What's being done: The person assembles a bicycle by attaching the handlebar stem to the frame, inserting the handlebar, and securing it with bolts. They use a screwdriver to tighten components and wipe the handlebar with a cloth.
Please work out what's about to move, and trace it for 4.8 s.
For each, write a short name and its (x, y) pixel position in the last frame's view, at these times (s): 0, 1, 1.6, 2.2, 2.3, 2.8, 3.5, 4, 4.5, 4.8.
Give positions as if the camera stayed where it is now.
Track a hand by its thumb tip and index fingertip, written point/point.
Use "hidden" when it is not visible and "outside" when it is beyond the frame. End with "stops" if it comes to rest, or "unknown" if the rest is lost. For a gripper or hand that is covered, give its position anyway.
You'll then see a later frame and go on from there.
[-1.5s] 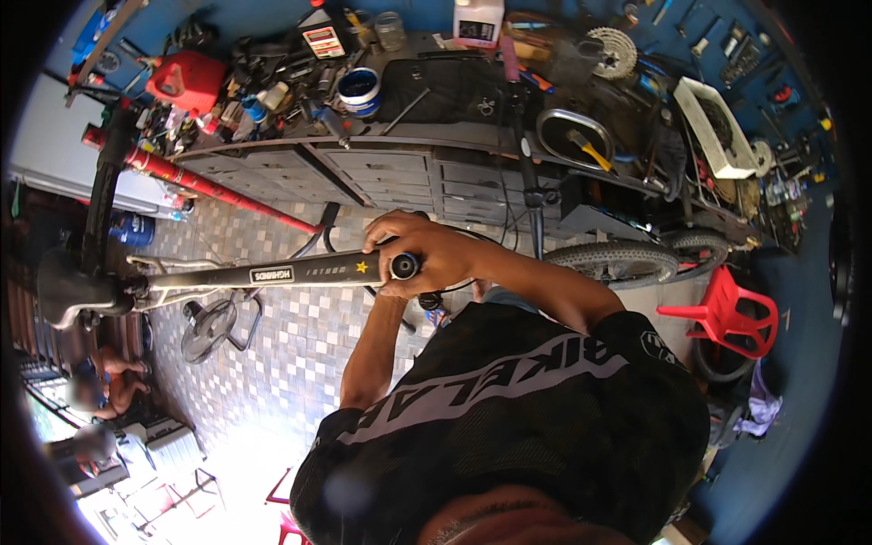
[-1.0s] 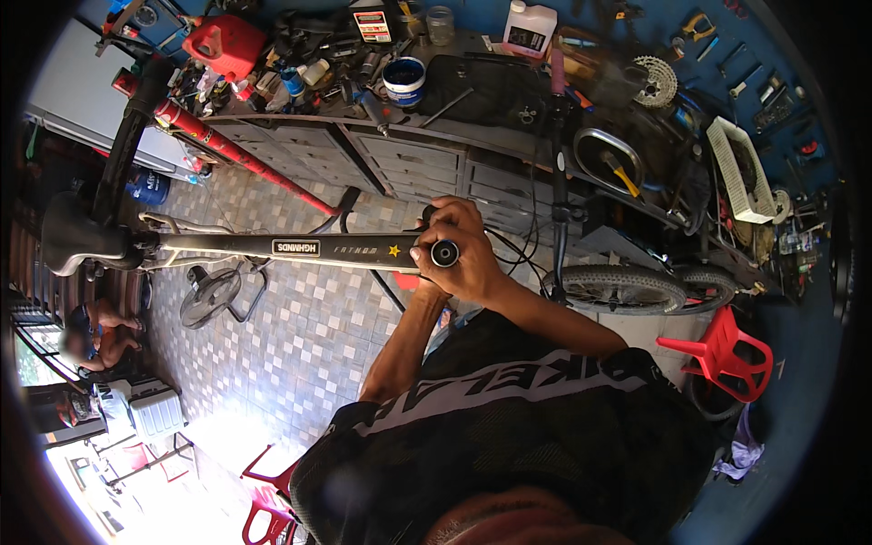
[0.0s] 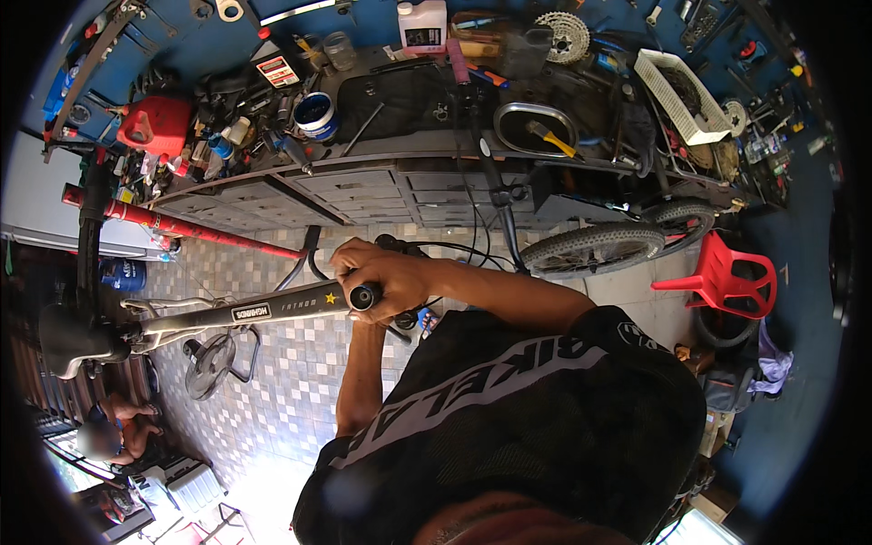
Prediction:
black suspension fork: (402, 311) (407, 293) (409, 293) (392, 276) stops
left hand: (355, 249)/(381, 238) (380, 256)/(407, 270) (361, 247)/(409, 267) (349, 282)/(391, 291) (348, 285)/(390, 295) (350, 282)/(390, 296) (352, 269)/(387, 292) stops
right hand: (364, 319)/(355, 301) (517, 177)/(520, 174) (486, 190)/(489, 182) (307, 147)/(319, 87) (300, 149)/(312, 91) (300, 131)/(315, 78) (576, 138)/(582, 139) (572, 137)/(578, 137) (556, 136)/(553, 130) (591, 116)/(590, 109)

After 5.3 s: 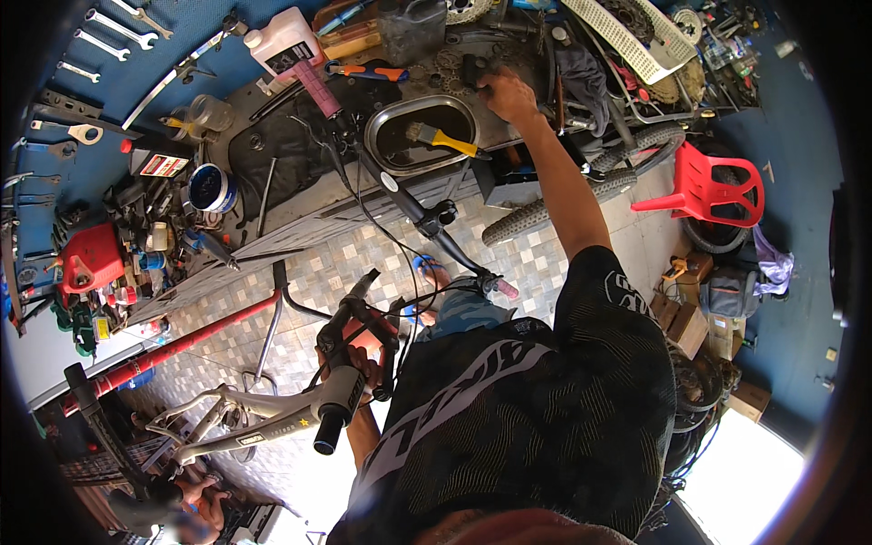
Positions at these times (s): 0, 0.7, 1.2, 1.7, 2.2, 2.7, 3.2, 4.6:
dark cleaning cloth: (583, 82) (583, 82) (583, 82) (583, 82) (583, 82) (583, 82) (583, 82) (550, 251)
black headset spacers: hidden (492, 56) (471, 71) (488, 78) (477, 146) (368, 320) (371, 316) hidden
left hand: (320, 355)/(354, 359) (325, 360)/(355, 352) (328, 361)/(347, 336) (335, 362)/(350, 331) (358, 328)/(371, 322) (361, 325)/(366, 313) (348, 331)/(352, 324) (370, 327)/(372, 327)
right hand: (486, 93)/(483, 84) (483, 48)/(481, 46) (478, 77)/(475, 70) (487, 91)/(485, 81) (471, 152)/(472, 140) (389, 341)/(382, 330) (383, 344)/(379, 334) (590, 224)/(556, 222)

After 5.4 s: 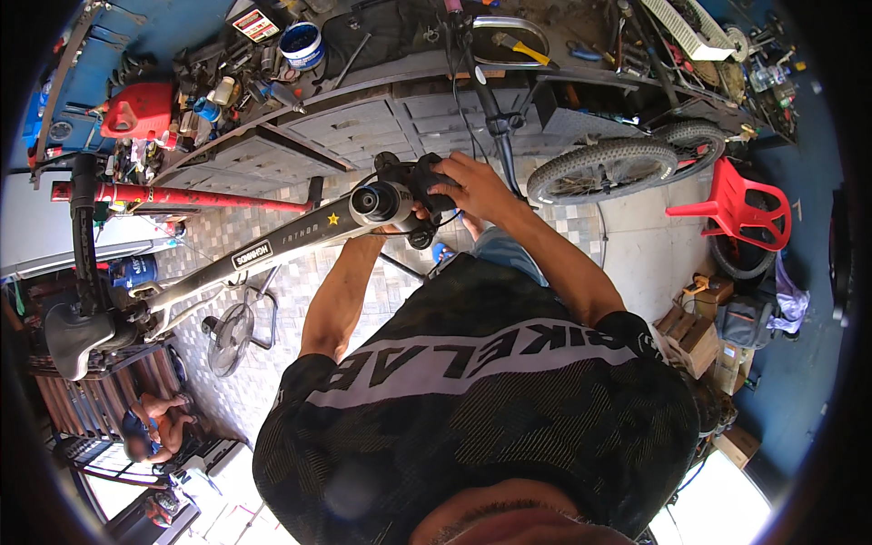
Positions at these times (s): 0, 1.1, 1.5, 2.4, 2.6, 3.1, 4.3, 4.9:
dark cleaning cloth: (431, 184) (431, 182) (440, 169) (437, 179) (438, 177) (455, 175) (441, 173) (597, 22)
black suspension fork: (406, 204) (407, 208) (408, 206) (407, 208) (408, 206) (406, 208) (429, 202) (403, 217)
left hand: (390, 177)/(407, 181) (384, 182)/(405, 183) (428, 172)/(429, 179) (420, 183)/(422, 184) (430, 184)/(428, 186) (419, 184)/(429, 185) (413, 176)/(424, 179) (383, 199)/(399, 187)
right hand: (435, 191)/(434, 171) (437, 198)/(433, 163) (442, 153)/(446, 150) (433, 158)/(449, 170) (438, 153)/(447, 169) (453, 183)/(453, 154) (436, 172)/(426, 167) (590, 9)/(592, 9)

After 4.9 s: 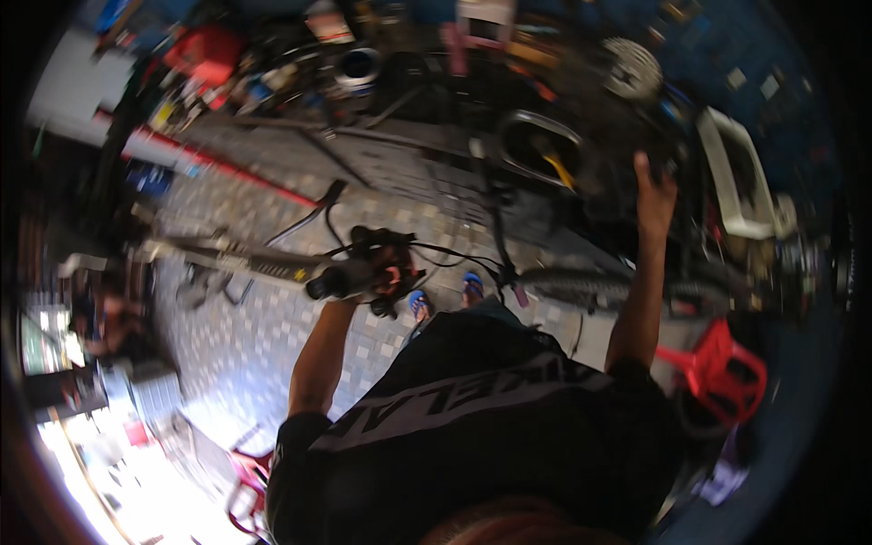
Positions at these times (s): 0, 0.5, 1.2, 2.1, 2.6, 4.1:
dark cleaning cloth: (651, 161) (677, 200) stops
black headset spacers: hidden hidden (411, 252) (417, 258) (349, 274) (330, 282)
left hand: (368, 246)/(387, 240) (377, 238)/(392, 247) (402, 245)/(402, 253) (404, 249)/(414, 257) (397, 226)/(421, 256) (389, 230)/(398, 241)
right hand: (641, 154)/(647, 151) (701, 183)/(722, 185) (406, 265)/(414, 240) (412, 269)/(415, 245) (356, 296)/(331, 259) (332, 301)/(327, 271)

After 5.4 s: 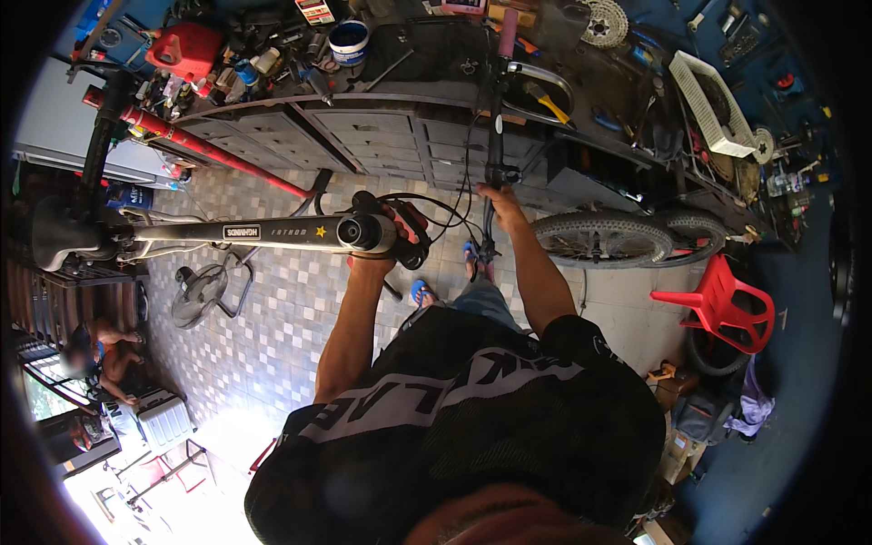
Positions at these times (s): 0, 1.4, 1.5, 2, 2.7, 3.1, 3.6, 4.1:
black handlebar with stem and pink grips: (495, 170) (396, 179) (397, 176) (390, 171) (391, 179) (388, 175) (387, 168) (389, 160)
black suspension fork: (392, 234) (413, 236) (413, 235) (417, 229) (410, 238) (412, 227) (406, 222) (406, 213)
left hand: (361, 209)/(380, 207) (375, 190)/(411, 191) (374, 189)/(412, 193) (363, 192)/(406, 186) (374, 186)/(408, 196) (368, 190)/(400, 187) (371, 178)/(404, 181) (366, 173)/(399, 170)
right hand: (481, 185)/(485, 186) (412, 222)/(389, 134) (417, 225)/(394, 136) (418, 218)/(377, 134) (424, 225)/(382, 140) (420, 222)/(387, 137) (410, 213)/(385, 134) (414, 201)/(388, 125)

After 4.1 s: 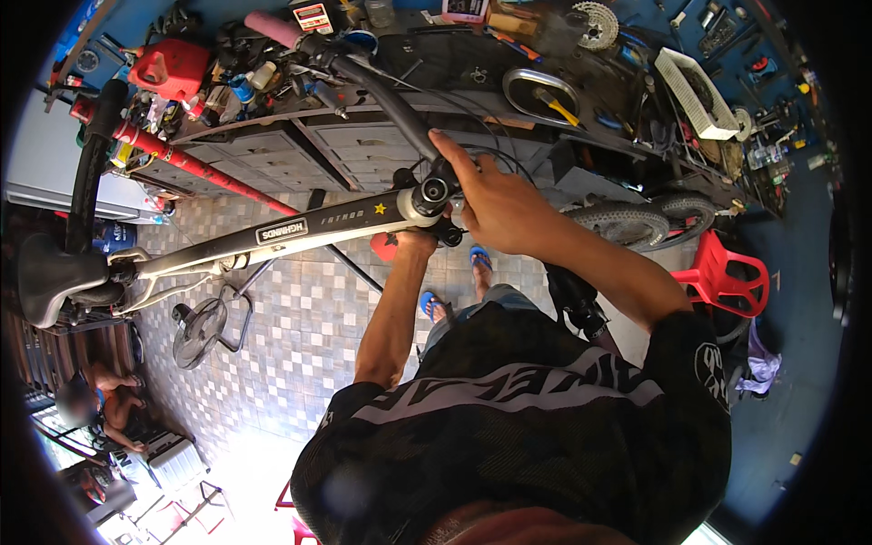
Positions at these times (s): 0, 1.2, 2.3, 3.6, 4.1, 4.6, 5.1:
black suspension fork: (436, 225) (428, 199) (430, 225) (421, 207) (422, 209) (418, 208) (425, 201)
left hand: (390, 188)/(424, 182) (389, 196)/(404, 190) (379, 212)/(400, 194) (385, 207)/(404, 193) (386, 209)/(404, 196) (381, 211)/(401, 198) (395, 199)/(418, 187)
right hand: (469, 210)/(440, 134) (588, 107)/(591, 105) (477, 176)/(447, 144) (592, 86)/(591, 77) (632, 143)/(626, 134) (623, 146)/(626, 140) (631, 95)/(632, 96)

